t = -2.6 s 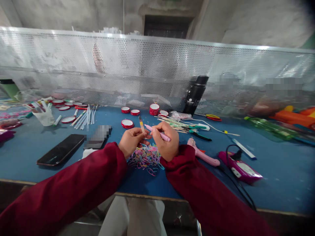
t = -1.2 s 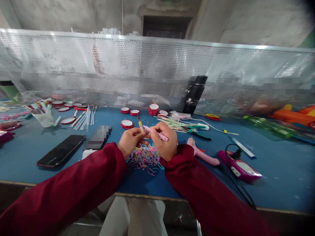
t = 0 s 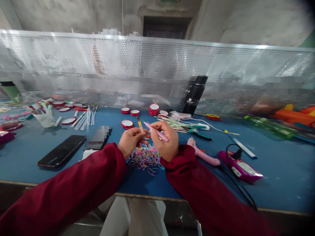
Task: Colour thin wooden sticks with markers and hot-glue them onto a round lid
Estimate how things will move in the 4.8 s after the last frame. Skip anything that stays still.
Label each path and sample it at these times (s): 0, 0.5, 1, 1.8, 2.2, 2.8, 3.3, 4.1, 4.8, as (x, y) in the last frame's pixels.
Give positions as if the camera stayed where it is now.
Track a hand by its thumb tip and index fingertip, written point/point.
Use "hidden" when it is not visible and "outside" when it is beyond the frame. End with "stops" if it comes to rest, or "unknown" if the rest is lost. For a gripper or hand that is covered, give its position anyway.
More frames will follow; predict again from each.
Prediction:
wooden stick with yellow and black tip: (141, 127) (141, 127) (141, 126) (141, 126) (142, 126) (141, 125) (142, 127) (149, 75) (148, 114)
pink marker: (157, 132) (158, 130) (156, 132) (156, 132) (156, 132) (160, 131) (161, 129) (170, 126) (169, 124)
left hand: (148, 133)/(148, 132) (148, 131)/(148, 132) (148, 131)/(147, 133) (149, 131)/(148, 133) (149, 132)/(148, 134) (149, 131)/(147, 133) (148, 132)/(148, 134) (153, 85)/(156, 87) (152, 117)/(153, 119)
right hand: (152, 129)/(151, 128) (152, 128)/(150, 129) (152, 130)/(152, 132) (152, 129)/(153, 133) (152, 130)/(153, 133) (155, 128)/(156, 131) (158, 125)/(158, 126) (164, 121)/(161, 119) (167, 121)/(162, 114)

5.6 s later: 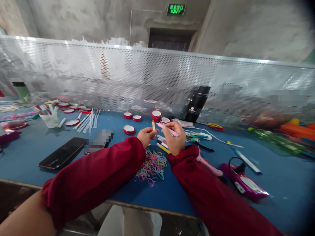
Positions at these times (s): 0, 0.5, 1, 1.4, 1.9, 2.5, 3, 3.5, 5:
right hand: (164, 126)/(165, 126) (162, 130)/(163, 132) stops

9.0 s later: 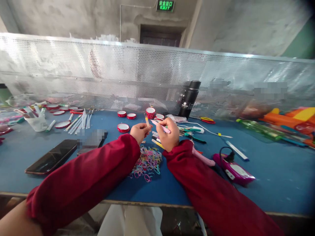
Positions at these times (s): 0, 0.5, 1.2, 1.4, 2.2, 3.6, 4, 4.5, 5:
right hand: (157, 125)/(158, 127) (156, 126)/(157, 128) (156, 126)/(157, 128) (157, 125)/(159, 127) (161, 122)/(160, 118) (158, 124)/(158, 119) (154, 126)/(156, 120) (159, 124)/(156, 120) (157, 126)/(157, 125)

